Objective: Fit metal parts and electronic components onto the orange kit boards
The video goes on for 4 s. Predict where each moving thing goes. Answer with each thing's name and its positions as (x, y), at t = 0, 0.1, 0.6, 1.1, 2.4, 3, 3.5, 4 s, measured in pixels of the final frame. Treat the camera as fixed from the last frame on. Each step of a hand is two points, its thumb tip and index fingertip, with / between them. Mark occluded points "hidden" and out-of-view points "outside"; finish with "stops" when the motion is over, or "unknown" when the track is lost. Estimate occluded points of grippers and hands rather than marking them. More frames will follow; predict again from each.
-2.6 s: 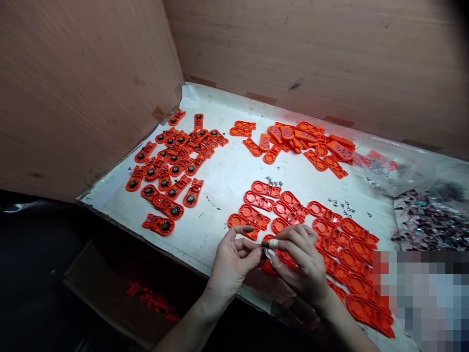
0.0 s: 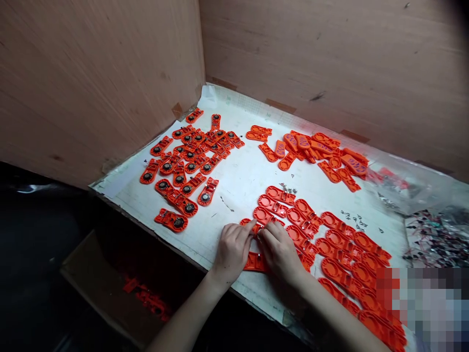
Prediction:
left hand: (251, 236)/(258, 221) (251, 236)/(257, 221) (255, 239)/(255, 224) (272, 293)/(277, 296) (254, 267)/(255, 253) stops
right hand: (261, 237)/(257, 242) (263, 238)/(258, 243) (275, 252)/(267, 245) (282, 298)/(282, 304) (265, 267)/(260, 270) (265, 272)/(262, 270) (268, 273)/(259, 272) (262, 273)/(259, 277)

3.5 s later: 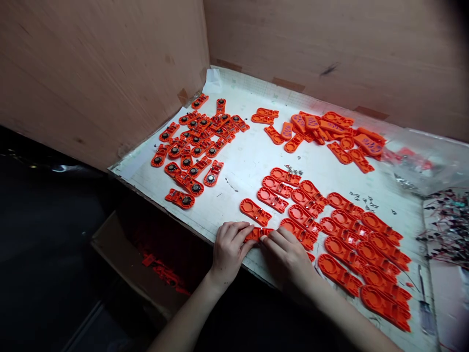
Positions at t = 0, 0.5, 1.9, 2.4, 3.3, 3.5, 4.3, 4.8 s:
orange kit board: (254, 235) (256, 232) (266, 221) (268, 217) (287, 198) (292, 194) (290, 182) (320, 179)
orange kit board: (255, 212) (255, 212) (258, 202) (260, 201) (276, 186) (280, 182) (283, 170) (283, 170)
orange kit board: (318, 247) (318, 247) (323, 255) (317, 250) (302, 244) (302, 244) (305, 205) (331, 197)
orange kit board: (339, 275) (339, 275) (342, 264) (335, 257) (343, 224) (346, 223) (345, 217) (382, 209)
orange kit board: (385, 307) (385, 307) (427, 301) (411, 284) (413, 256) (410, 239) (395, 239) (426, 224)
left hand: (255, 239)/(257, 226) (254, 238)/(257, 225) (296, 246)/(307, 208) (302, 248)/(321, 204) unknown
right hand: (269, 245)/(261, 244) (263, 244)/(260, 249) (339, 260)/(372, 231) (331, 239)/(350, 208) (335, 211)/(356, 184) (342, 210)/(363, 182) (355, 219)/(376, 204) outside

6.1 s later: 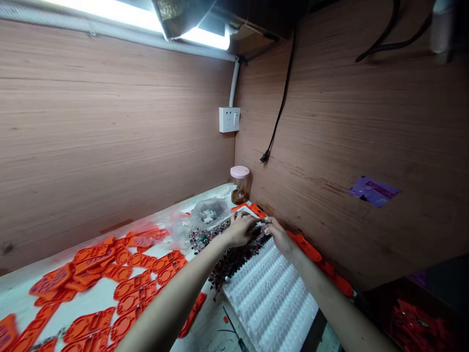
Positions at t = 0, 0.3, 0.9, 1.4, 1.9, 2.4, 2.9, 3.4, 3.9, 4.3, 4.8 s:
left hand: (249, 234)/(260, 221) (252, 236)/(255, 237) (247, 240)/(249, 235) (241, 236)/(248, 232) (240, 241)/(246, 231) (236, 251)/(237, 249) (230, 264)/(236, 250) (225, 265)/(231, 253) (217, 267)/(221, 262) (212, 264)/(217, 264) (208, 270)/(213, 268)
right hand: (267, 229)/(262, 224) (262, 235)/(260, 232) (254, 242)/(249, 234) (249, 245)/(245, 235) (245, 242)/(245, 240) (244, 253)/(240, 254) (238, 265)/(234, 263) (231, 274)/(229, 274) (231, 279)/(223, 273) (221, 287)/(211, 281) (220, 331)/(208, 309)

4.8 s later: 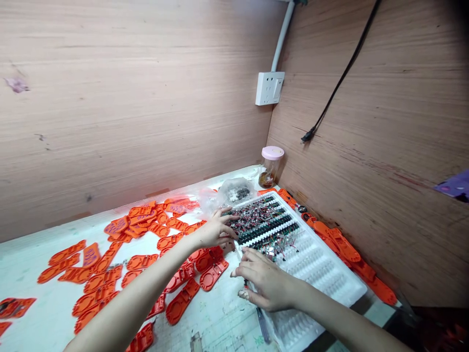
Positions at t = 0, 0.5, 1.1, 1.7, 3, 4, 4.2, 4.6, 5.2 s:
large bunch of wired black speakers: (273, 244) (273, 244) (295, 240) (295, 233) (311, 221) outside outside outside outside
left hand: (232, 241)/(236, 241) (249, 259)/(259, 241) (311, 284)/(302, 252) (301, 275)/(294, 250) (293, 265)/(282, 232) outside/(191, 351) outside/(204, 321) (271, 290)/(263, 248) (272, 295)/(267, 259)
right hand: (241, 293)/(231, 273) (292, 248)/(283, 246) (301, 218)/(292, 216) (298, 217)/(287, 219) (319, 200)/(304, 211) outside (294, 258)/(281, 256) (285, 234)/(274, 228) (276, 224)/(268, 234)

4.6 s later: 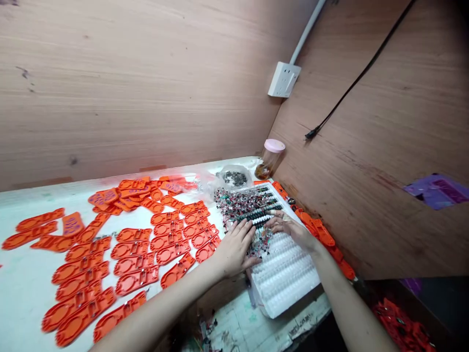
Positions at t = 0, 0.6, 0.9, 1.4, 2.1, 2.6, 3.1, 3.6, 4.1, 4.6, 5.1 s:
large bunch of wired black speakers: (207, 332) (207, 332) (207, 332) (207, 332) (207, 332) (207, 332) (207, 332) (207, 332) (207, 332) (207, 332) (189, 337)
small bunch of wired black speakers: (262, 235) (262, 234) (259, 236) (278, 220) (187, 224) stops
small bunch of wired black speakers: (246, 244) (246, 244) (246, 244) (246, 244) (246, 244) (246, 244) (249, 237) (249, 240) (258, 231) (115, 272) (107, 272)
left hand: (264, 264)/(258, 230) (264, 268)/(261, 239) (266, 270)/(259, 235) (267, 269)/(255, 224) (177, 229)/(183, 223) (200, 231)/(204, 219) (251, 268)/(248, 247) (264, 291)/(257, 252) (265, 307)/(255, 258) (113, 286)/(114, 264) outside/(146, 327)
right hand: (280, 218)/(269, 213) (272, 209)/(264, 218) (269, 213)/(261, 220) (288, 200)/(280, 209) (182, 211)/(175, 221) (267, 215)/(259, 223) (261, 227)/(250, 227) (257, 223)/(248, 233) (264, 208)/(261, 221) (109, 242)/(101, 260) (167, 327)/(178, 330)

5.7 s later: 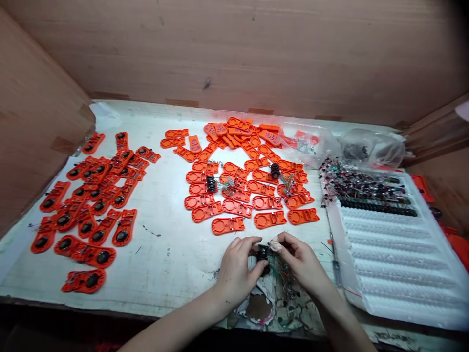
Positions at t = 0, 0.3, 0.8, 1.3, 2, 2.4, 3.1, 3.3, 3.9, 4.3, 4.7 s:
orange kit board: (270, 219) (270, 219) (270, 219) (270, 219) (272, 224) (271, 226) (260, 222) stops
large bunch of wired black speakers: (270, 262) (273, 263) (279, 273) (271, 268) (283, 259) (277, 256) stops
single black speaker with wired circuit: hidden hidden (281, 270) (277, 246) (286, 206) (285, 212) (261, 221) stops
left hand: (265, 262)/(264, 243) (268, 269)/(271, 248) (261, 278)/(275, 258) (264, 269)/(265, 263) (282, 281)/(283, 252) (277, 269)/(276, 239) (260, 226)/(259, 215) (258, 228)/(260, 215) (259, 223)/(260, 220) (259, 224)/(258, 223) (261, 227)/(263, 219)
right hand: (270, 243)/(271, 249) (279, 274)/(277, 270) (278, 276)/(276, 265) (281, 250)/(280, 245) (287, 209)/(285, 205) (290, 215)/(286, 211) (267, 223)/(262, 220) (268, 223)/(262, 224) (280, 233)/(276, 226) (281, 235)/(279, 232) (282, 227)/(281, 231)

